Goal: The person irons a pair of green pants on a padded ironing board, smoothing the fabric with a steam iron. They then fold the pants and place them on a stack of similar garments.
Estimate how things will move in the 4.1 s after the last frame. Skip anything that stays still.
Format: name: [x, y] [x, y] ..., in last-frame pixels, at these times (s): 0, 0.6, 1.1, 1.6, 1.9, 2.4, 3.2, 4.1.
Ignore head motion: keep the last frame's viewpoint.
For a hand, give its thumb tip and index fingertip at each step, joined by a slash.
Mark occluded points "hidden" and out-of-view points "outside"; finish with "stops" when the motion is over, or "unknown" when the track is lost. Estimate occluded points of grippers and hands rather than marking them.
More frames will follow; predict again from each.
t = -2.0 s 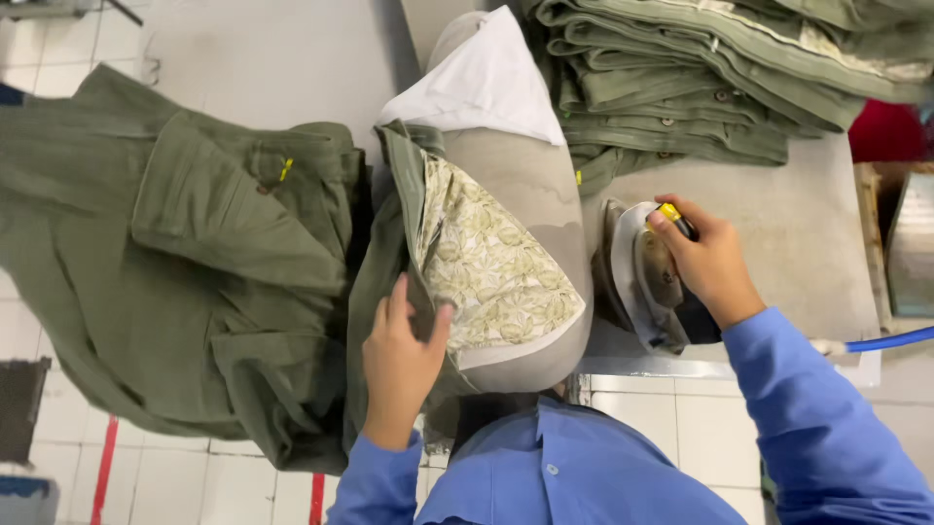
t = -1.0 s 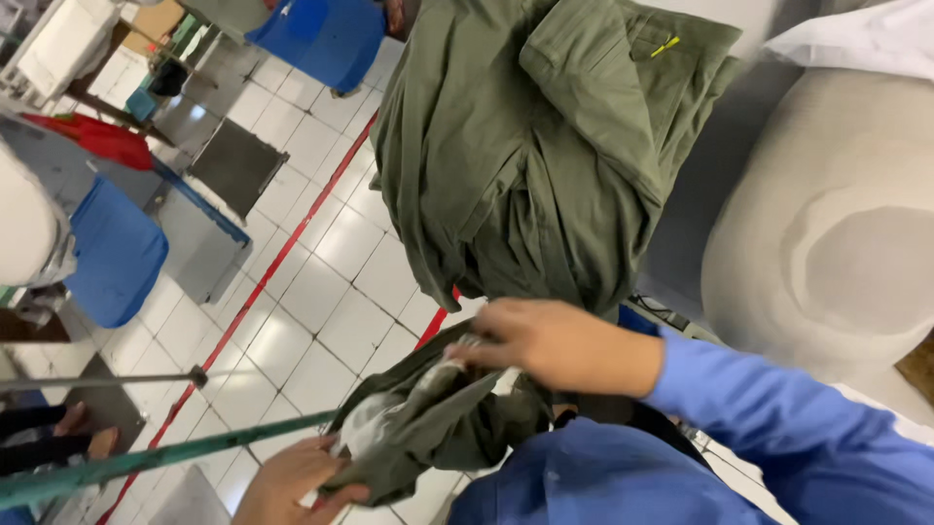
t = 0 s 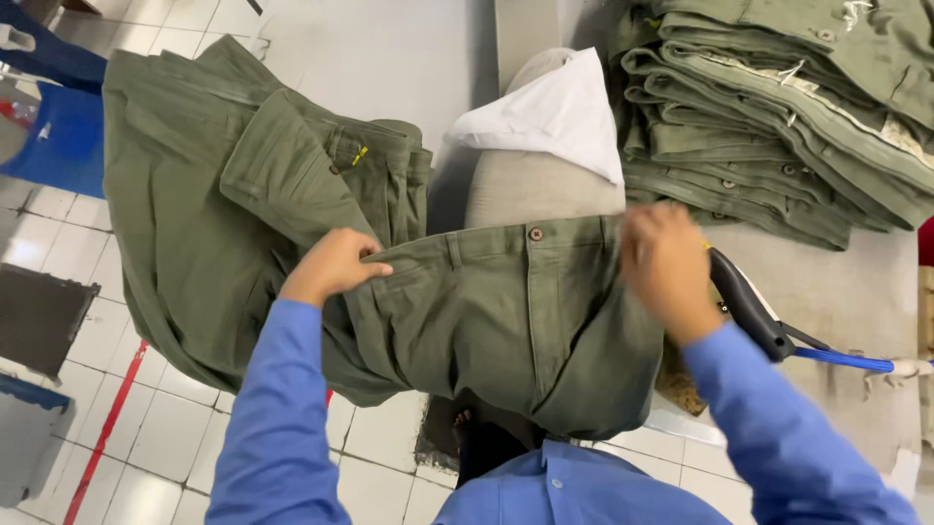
green pants: [511, 314] [520, 310] [513, 310] [472, 326] [497, 305] [507, 352] [524, 333] [544, 327]
steam iron with blue hose: [737, 303] [737, 303] [709, 301] [564, 274] [645, 350] [747, 327] stops
left hand: [390, 278]/[379, 265] [401, 277]/[393, 261] [402, 267]/[399, 254] [415, 252]/[407, 250] [419, 238]/[414, 232] [573, 423]/[586, 406] [455, 293]/[462, 275] [514, 348]/[518, 328]
right hand: [616, 258]/[607, 233] [617, 361]/[625, 326] [697, 267]/[722, 256] [576, 213]/[601, 209] [686, 295]/[698, 290] [615, 405]/[617, 367] [631, 277]/[626, 252] [526, 375]/[541, 362]

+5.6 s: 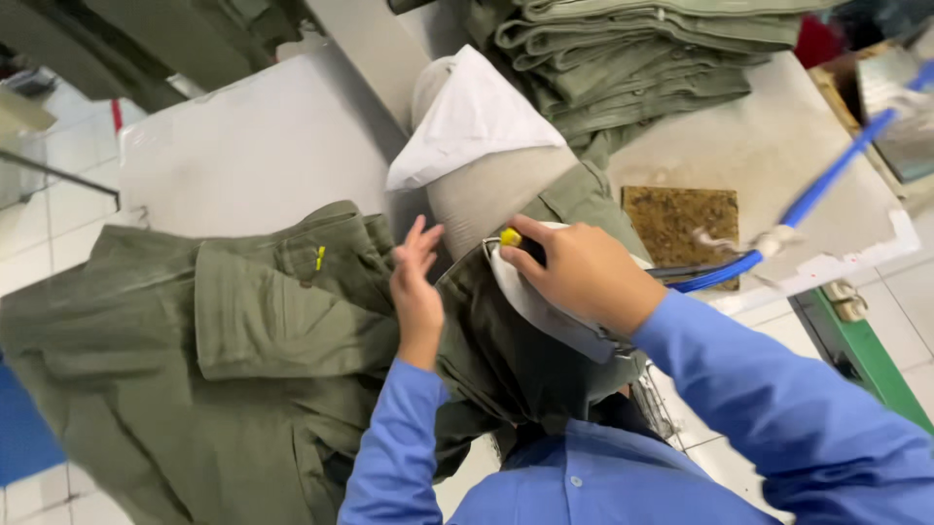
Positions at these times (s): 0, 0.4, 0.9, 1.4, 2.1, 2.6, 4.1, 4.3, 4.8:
green pants: [533, 335] [542, 299] [531, 294] [630, 355] [562, 318] [533, 317] [537, 310] [554, 305] [584, 441]
steam iron with blue hose: [562, 299] [694, 397] [657, 347] [759, 205] [759, 205] [694, 216] [657, 315] [699, 244] [728, 213]
left hand: [410, 267]/[444, 242] [485, 332]/[465, 303] [486, 321]/[457, 295] [593, 352]/[577, 346] [525, 321]/[503, 289] [524, 349]/[496, 312] [564, 384]/[593, 367] [510, 243]/[471, 223] [529, 489]/[517, 464]
right hand: [516, 270]/[519, 241] [653, 348]/[644, 322] [638, 310]/[622, 277] [643, 295]/[633, 241] [590, 281]/[565, 255] [677, 170]/[688, 161] [674, 261]/[674, 238] [685, 180]/[687, 168] [667, 356]/[661, 335]

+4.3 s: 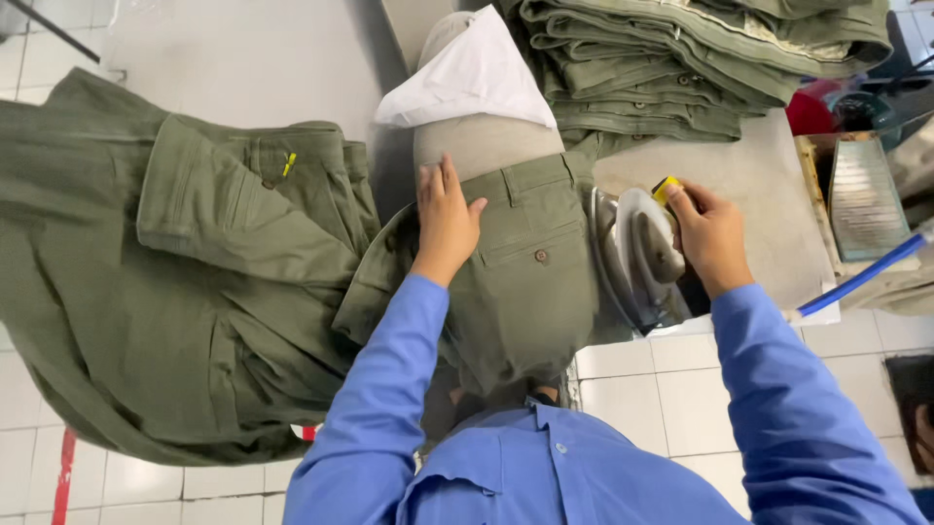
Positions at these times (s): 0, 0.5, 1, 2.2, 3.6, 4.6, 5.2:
green pants: [504, 277] [488, 400] [518, 293] [491, 273] [507, 272] [496, 269] [496, 269]
steam iron with blue hose: [649, 260] [682, 239] [669, 254] [633, 316] [676, 233] [616, 228] [594, 336]
left hand: [481, 207]/[452, 178] [423, 423]/[420, 402] [463, 263]/[447, 236] [367, 303]/[353, 278] [475, 272]/[464, 239] [146, 323]/[154, 310] [307, 260]/[319, 253]
right hand: [657, 202]/[663, 194] [590, 353]/[591, 334] [659, 193]/[673, 179] [650, 299]/[649, 270] [635, 200]/[647, 178] [603, 197]/[597, 181] [592, 316]/[592, 289]

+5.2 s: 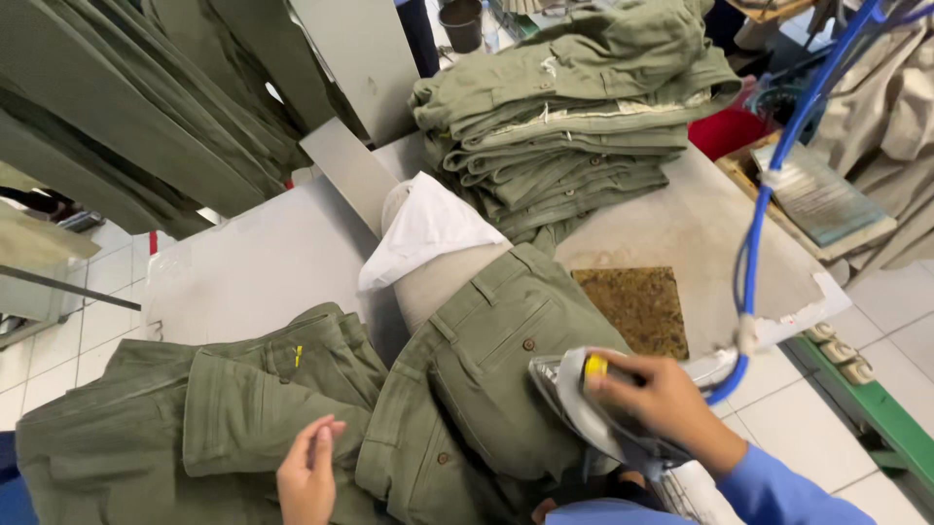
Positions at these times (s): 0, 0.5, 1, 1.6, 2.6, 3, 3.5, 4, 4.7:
green pants: [489, 372] [534, 393] [550, 462] [508, 377] [519, 386] [503, 379] [484, 409] [464, 411] [468, 401]
steam iron with blue hose: [606, 405] [623, 294] [628, 277] [628, 277] [634, 283] [632, 303] [539, 344] [527, 368] [559, 359]
left hand: [326, 433]/[336, 422] [488, 341]/[474, 323] [445, 475]/[433, 466] [453, 379]/[437, 351] [555, 384]/[564, 407] [563, 388]/[551, 407] [441, 397]/[433, 365] [421, 398]/[420, 363] outside/[353, 489]
right hand: [587, 393]/[579, 365] [585, 264]/[585, 239] [591, 364]/[586, 353] [509, 257]/[522, 261] [572, 278]/[560, 260] [610, 280]/[603, 262] [506, 291]/[515, 272] [477, 329]/[490, 305] [540, 318]/[541, 299]

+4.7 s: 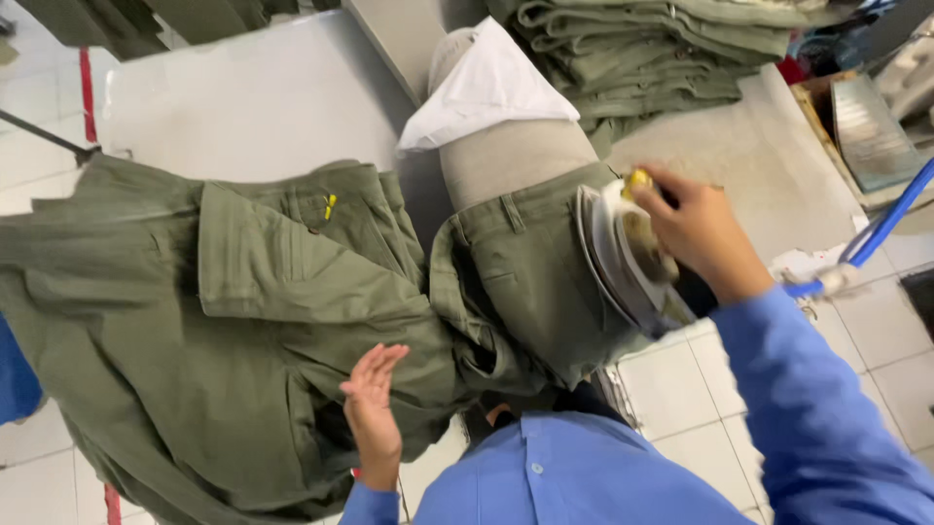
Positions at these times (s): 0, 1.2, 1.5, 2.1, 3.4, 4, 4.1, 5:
green pants: [533, 284] [575, 265] [583, 271] [548, 275] [670, 375] [627, 416] [609, 397] [580, 322]
steam iron with blue hose: [635, 255] [716, 176] [702, 192] [640, 266] [750, 181] [750, 181] [750, 181] [697, 184]
left hand: [346, 396]/[387, 359] [600, 273]/[571, 265] [587, 313]/[552, 289] [503, 313]/[478, 277] [705, 426]/[684, 429] [633, 382]/[605, 333] [620, 373]/[602, 335] [560, 279]/[554, 297]
right hand: [644, 203]/[638, 187] [618, 251]/[605, 213] [671, 177]/[695, 130] [608, 251]/[601, 223] [684, 338]/[688, 343] [646, 409]/[623, 409] [618, 370]/[609, 367] [668, 165]/[696, 148]

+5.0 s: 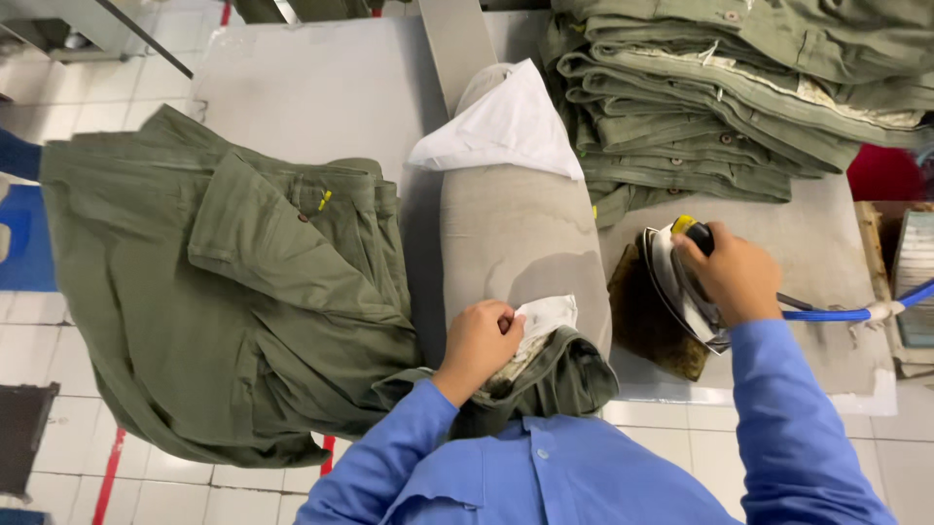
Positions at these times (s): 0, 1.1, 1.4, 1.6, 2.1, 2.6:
green pants: [525, 379] [514, 404] [508, 438] [502, 457] [528, 339] [482, 347]
steam iron with blue hose: [689, 284] [689, 297] [714, 289] [714, 289] [687, 293] [559, 327]
left hand: [523, 331]/[510, 346] [436, 415]/[446, 409] [428, 469]/[427, 467] [412, 494]/[414, 486] [489, 304]/[481, 270] [333, 325]/[324, 291]
right hand: [677, 254]/[715, 245] [678, 252]/[685, 238] [596, 434]/[576, 395] [614, 449]/[615, 443] [683, 260]/[715, 259] [547, 307]/[552, 286]

